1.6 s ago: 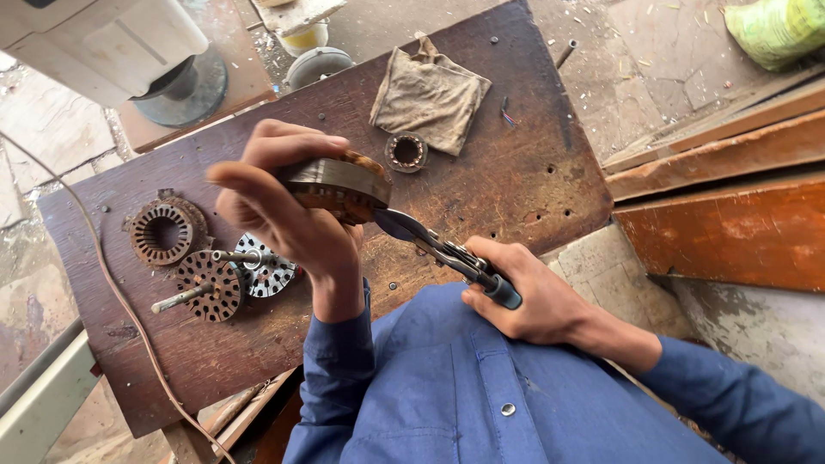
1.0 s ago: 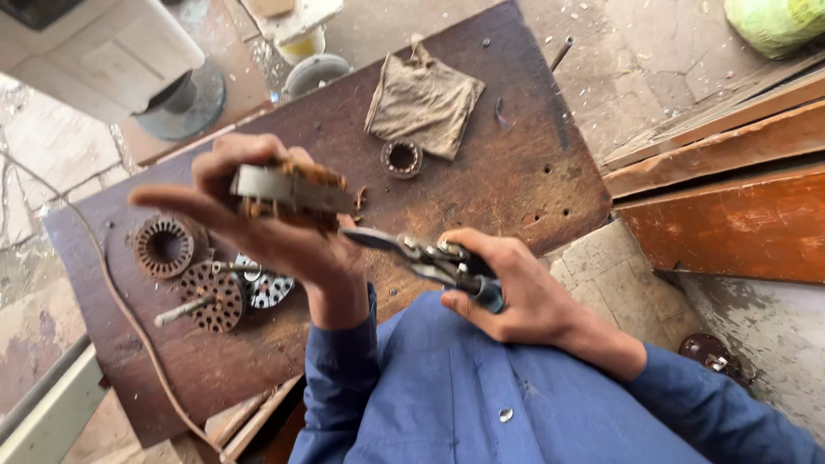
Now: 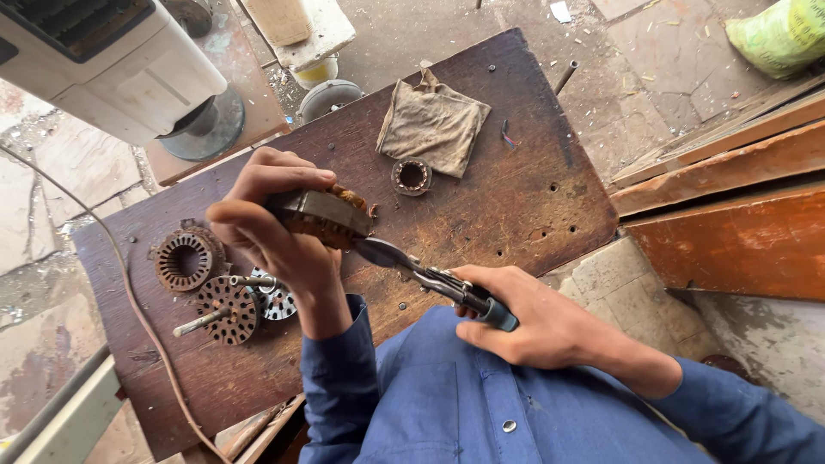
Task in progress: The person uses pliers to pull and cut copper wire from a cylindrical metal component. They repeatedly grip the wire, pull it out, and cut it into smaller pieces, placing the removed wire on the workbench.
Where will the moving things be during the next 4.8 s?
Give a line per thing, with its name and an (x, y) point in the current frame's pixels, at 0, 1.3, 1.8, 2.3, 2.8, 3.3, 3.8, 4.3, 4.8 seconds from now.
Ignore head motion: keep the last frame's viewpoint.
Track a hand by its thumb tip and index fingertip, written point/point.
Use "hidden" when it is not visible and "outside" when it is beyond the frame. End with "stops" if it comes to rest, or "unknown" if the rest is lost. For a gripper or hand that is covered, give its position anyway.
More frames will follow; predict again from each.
metal stator with copper windings: (322, 215) (299, 223) (324, 228) (302, 184) (299, 190) (285, 205) (288, 192) (309, 199) (349, 194)
cutting snips with blue-black handles: (436, 280) (430, 287) (442, 283) (418, 250) (413, 254) (457, 267) (438, 280) (429, 257) (446, 250)
left hand: (220, 230)/(312, 192) (177, 258)/(268, 177) (217, 265)/(311, 191) (210, 193)/(311, 165) (188, 184)/(268, 151) (162, 205)/(256, 178) (172, 218)/(253, 161) (187, 225)/(287, 172) (276, 195)/(353, 158)
right hand: (464, 336)/(452, 285) (464, 336)/(441, 270) (462, 353)/(441, 293) (432, 295)/(446, 283) (442, 311)/(427, 262) (454, 332)/(445, 289) (462, 327)/(444, 282) (449, 297)/(453, 245) (461, 298)/(477, 269)

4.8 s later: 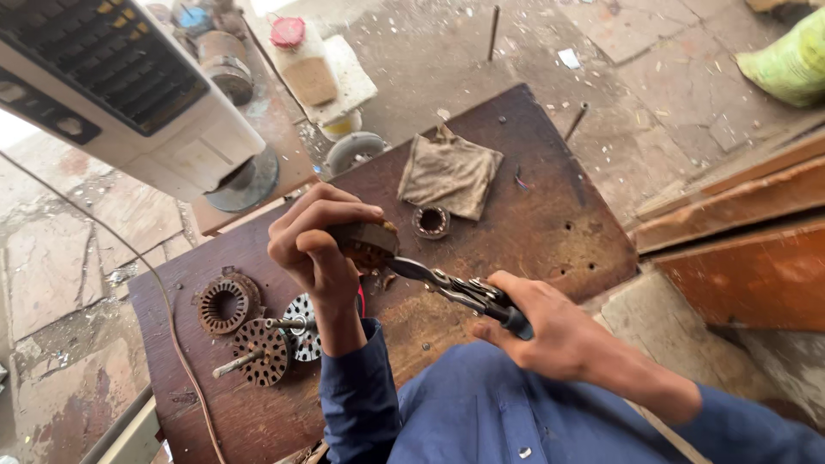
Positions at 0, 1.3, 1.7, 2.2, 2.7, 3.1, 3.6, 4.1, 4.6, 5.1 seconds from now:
metal stator with copper windings: (363, 242) (381, 217) (399, 219) (365, 216) (358, 231) (377, 236) (406, 241) (365, 240) (348, 234) (354, 227)
cutting snips with blue-black handles: (459, 290) (471, 287) (472, 289) (459, 305) (458, 298) (469, 301) (477, 307) (457, 304) (453, 297) (453, 308)
left hand: (303, 246)/(368, 211) (305, 224)/(379, 188) (361, 216)/(403, 189) (308, 213)/(240, 191) (262, 253)/(344, 199) (320, 242)/(377, 205) (368, 224)/(408, 214) (290, 230)/(348, 200) (259, 236)/(336, 209) (287, 217)/(354, 196)
right hand: (475, 336)/(490, 307) (478, 329)/(488, 290) (487, 342)/(510, 326) (481, 351)/(486, 317) (477, 347)/(482, 289) (482, 349)/(490, 307) (490, 359)/(502, 326) (478, 342)/(487, 312) (476, 353)/(475, 280) (469, 363)/(469, 296)

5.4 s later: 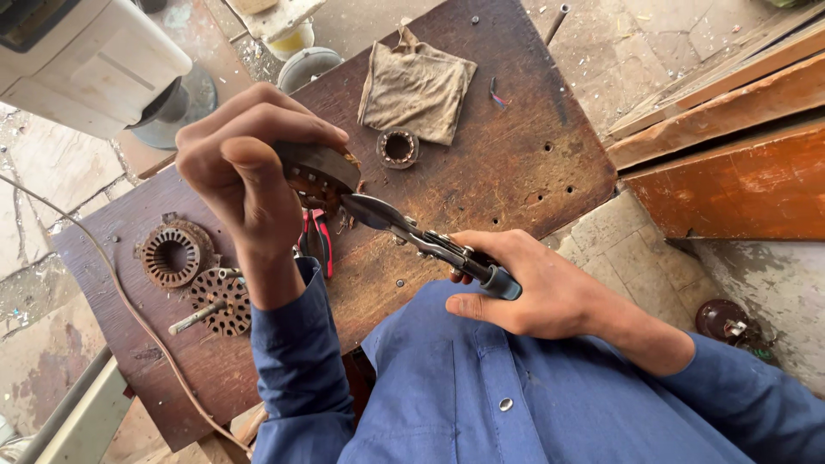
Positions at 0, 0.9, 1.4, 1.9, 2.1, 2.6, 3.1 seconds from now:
metal stator with copper windings: (314, 173) (341, 166) (336, 189) (326, 221) (334, 196) (327, 162) (298, 167)
cutting snips with blue-black handles: (432, 242) (434, 238) (430, 252) (429, 262) (430, 248) (449, 219) (506, 200)
left hand: (242, 157)/(324, 132) (280, 113)/(347, 127) (277, 163)/(342, 143) (239, 221)/(326, 183) (239, 206)/(323, 169) (229, 154)/(292, 128) (199, 151)/(271, 130)
right hand: (453, 311)/(447, 252) (463, 297)/(446, 260) (460, 300)/(445, 240) (468, 295)/(445, 258) (454, 285)/(455, 272) (447, 283)/(433, 247) (490, 302)/(453, 224)

